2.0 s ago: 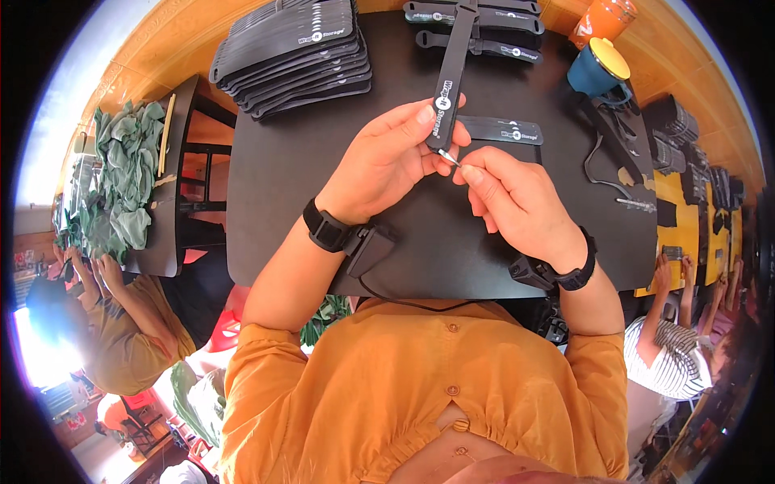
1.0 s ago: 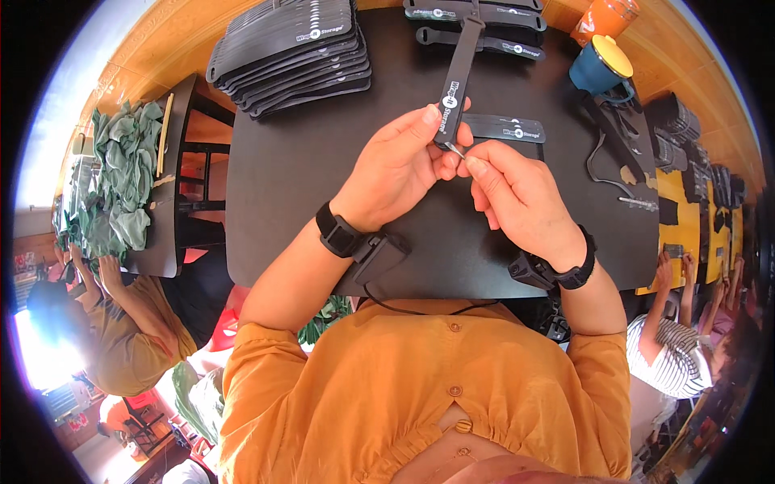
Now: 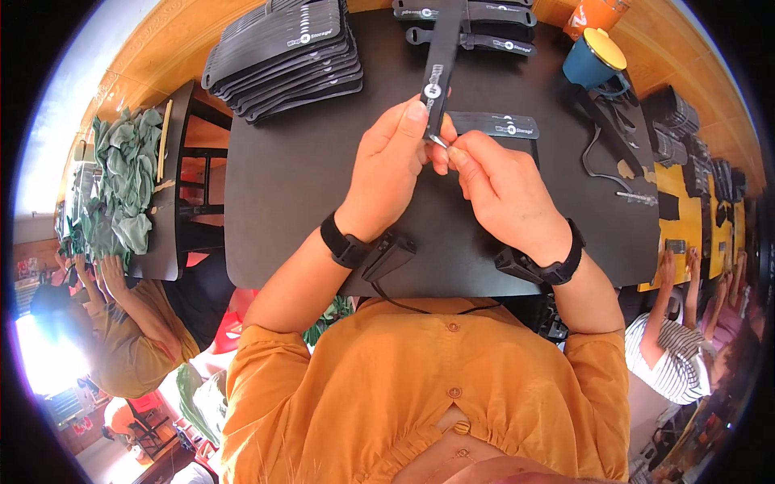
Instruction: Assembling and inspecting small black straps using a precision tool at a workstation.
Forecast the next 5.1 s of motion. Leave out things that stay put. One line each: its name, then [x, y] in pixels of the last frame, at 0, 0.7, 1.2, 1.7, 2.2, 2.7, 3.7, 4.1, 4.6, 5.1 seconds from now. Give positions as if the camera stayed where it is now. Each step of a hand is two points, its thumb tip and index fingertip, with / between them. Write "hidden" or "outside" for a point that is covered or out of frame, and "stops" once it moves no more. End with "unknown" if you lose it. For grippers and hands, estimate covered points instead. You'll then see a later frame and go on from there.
small yellow-handled screwdriver: [446, 146] [456, 144] [448, 151] [445, 151] [528, 144] [480, 114] [451, 154] [446, 158] [444, 159] [465, 157]
black strap with white logo: [441, 63] [462, 64] [484, 122] [490, 102] [511, 113] [433, 80] [437, 84] [436, 85] [443, 82] [432, 97]
left hand: [414, 105]/[448, 96] [419, 119]/[440, 75] [427, 121]/[447, 123] [432, 122]/[435, 117] [453, 141]/[459, 134] [418, 104]/[451, 93] [413, 102]/[451, 96] [408, 113]/[444, 102] [404, 111]/[432, 96] [440, 128]/[433, 139]
right hand: [458, 157]/[461, 161] [468, 153]/[467, 166] [466, 161]/[460, 163] [462, 160]/[460, 157] [521, 98]/[495, 103] [484, 127]/[474, 127] [463, 168]/[461, 159] [463, 175]/[435, 127] [455, 176]/[426, 133] [474, 161]/[452, 111]

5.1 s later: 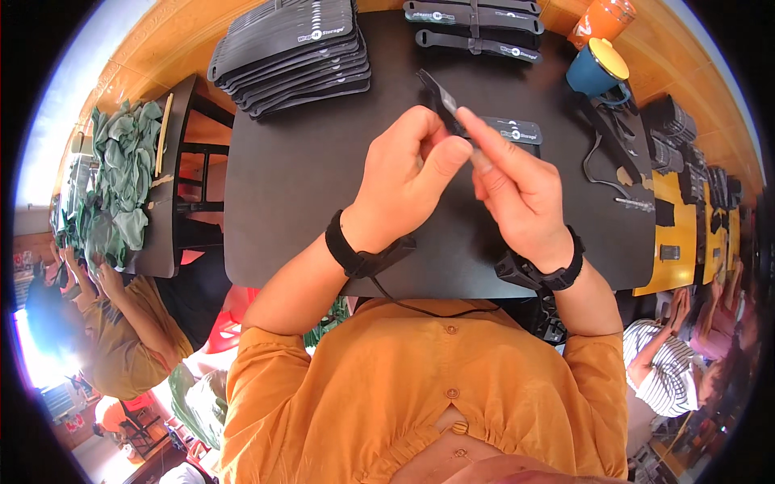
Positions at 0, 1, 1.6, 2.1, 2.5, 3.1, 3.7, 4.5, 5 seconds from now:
small yellow-handled screwdriver: [473, 161] [523, 159] [519, 192] [563, 136] [570, 139] [579, 143] [510, 162] [655, 150] [588, 194]
black strap with white logo: [443, 100] [472, 139] [481, 127] [516, 111] [524, 111] [538, 115] [476, 107] [510, 198] [546, 206]
black strap with white logo: hidden hidden hidden [494, 165] [470, 163] [514, 173] hidden hidden [479, 234]
plain black strip: hidden hidden hidden [511, 140] [532, 129] [559, 116] [483, 123] [653, 117] hidden
left hand: [450, 131]/[441, 142] [457, 152]/[446, 178] [480, 176]/[457, 183] [488, 194]/[463, 198] [469, 172]/[467, 185] [504, 206]/[507, 199] [479, 161]/[475, 122] [488, 207]/[486, 201] [504, 210]/[496, 219]
right hand: [481, 165]/[463, 115] [485, 165]/[487, 126] [485, 163]/[486, 148] [521, 130]/[518, 138] [486, 154]/[486, 158] [584, 90]/[563, 92] [475, 151]/[473, 130] [679, 109]/[664, 99] [548, 208]/[535, 201]

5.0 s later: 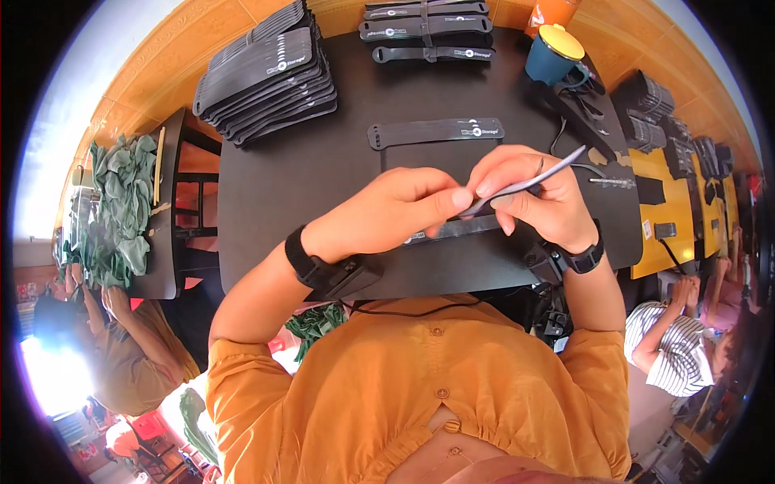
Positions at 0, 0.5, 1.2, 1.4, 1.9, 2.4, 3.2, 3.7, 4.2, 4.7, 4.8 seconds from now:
small yellow-handled screwdriver: [539, 172] [517, 159] [536, 142] [536, 142] [534, 142] [530, 142] [529, 141] [528, 137] [477, 165] [482, 139] [483, 133]
black strap with white logo: [503, 192] [439, 165] [423, 130] [421, 128] [428, 124] [429, 127] [431, 126] [436, 129] [445, 138] [439, 132] [439, 132]
left hand: [463, 202]/[461, 214] [411, 177]/[400, 179] [380, 155]/[369, 161] [381, 156]/[366, 165] [378, 156]/[365, 165] [374, 157]/[361, 165] [376, 156]/[362, 161] [373, 157]/[353, 164] [437, 188]/[446, 155] [425, 243]/[429, 217] [435, 253]/[438, 225]
right hand: [500, 192]/[484, 187] [488, 173]/[485, 175] [505, 145]/[514, 153] [507, 144]/[514, 152] [505, 141]/[513, 151] [502, 143]/[509, 154] [501, 141]/[510, 153] [505, 140]/[517, 153] [478, 167]/[465, 151] [501, 243]/[493, 210] [500, 234]/[495, 210]

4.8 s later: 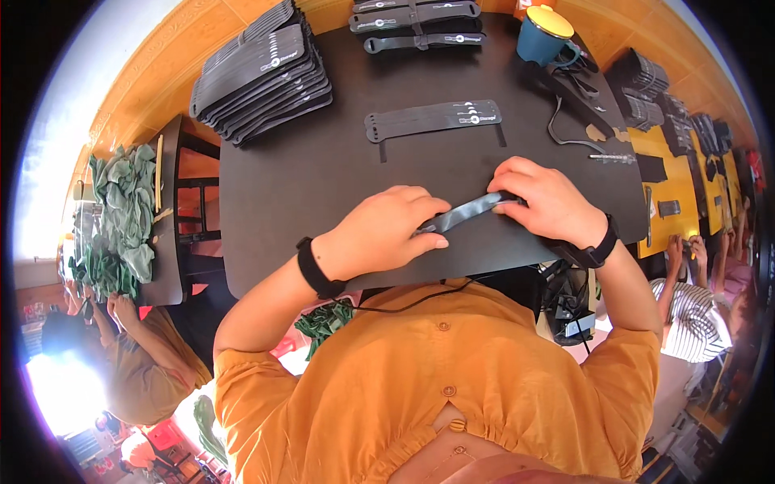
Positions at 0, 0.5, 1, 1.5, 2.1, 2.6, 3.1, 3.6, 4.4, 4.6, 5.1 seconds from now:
small yellow-handled screwdriver: [481, 115] [484, 79] [502, 104] [426, 134] [423, 136] [427, 134] hidden hidden [429, 137] [430, 136] [466, 136]
black strap with white logo: [460, 214] [444, 103] [458, 104] [393, 64] [399, 72] [404, 82] [409, 83] [406, 84] [408, 98] [413, 99] [427, 98]
left hand: [441, 238]/[442, 210] [446, 128]/[444, 123] [436, 146]/[460, 150] [375, 94]/[415, 91] [379, 96]/[421, 96] [376, 101]/[425, 101] [384, 103]/[431, 108] [390, 92]/[436, 109] [422, 141]/[407, 152] [419, 141]/[405, 153] [426, 145]/[413, 165]
right hand: [505, 215]/[498, 192] [451, 83]/[451, 96] [477, 75]/[461, 84] [438, 142]/[436, 153] [436, 147]/[433, 137] [440, 143]/[428, 128] [465, 152]/[413, 118] [449, 144]/[409, 104] [442, 153]/[412, 116] [442, 150]/[411, 118] [428, 153]/[420, 117]

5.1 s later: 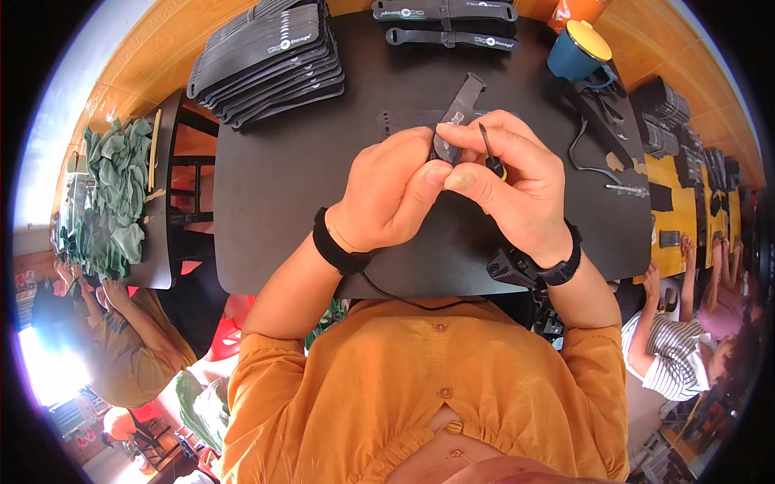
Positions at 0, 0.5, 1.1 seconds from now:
small yellow-handled screwdriver: [493, 161] [496, 165] [509, 188]
black strap with white logo: [458, 115] [457, 121] [451, 133]
left hand: [447, 164]/[428, 180] [448, 176]/[432, 191] [463, 182]/[447, 186]
right hand: [448, 174]/[444, 131] [454, 174]/[443, 139] [466, 163]/[464, 150]

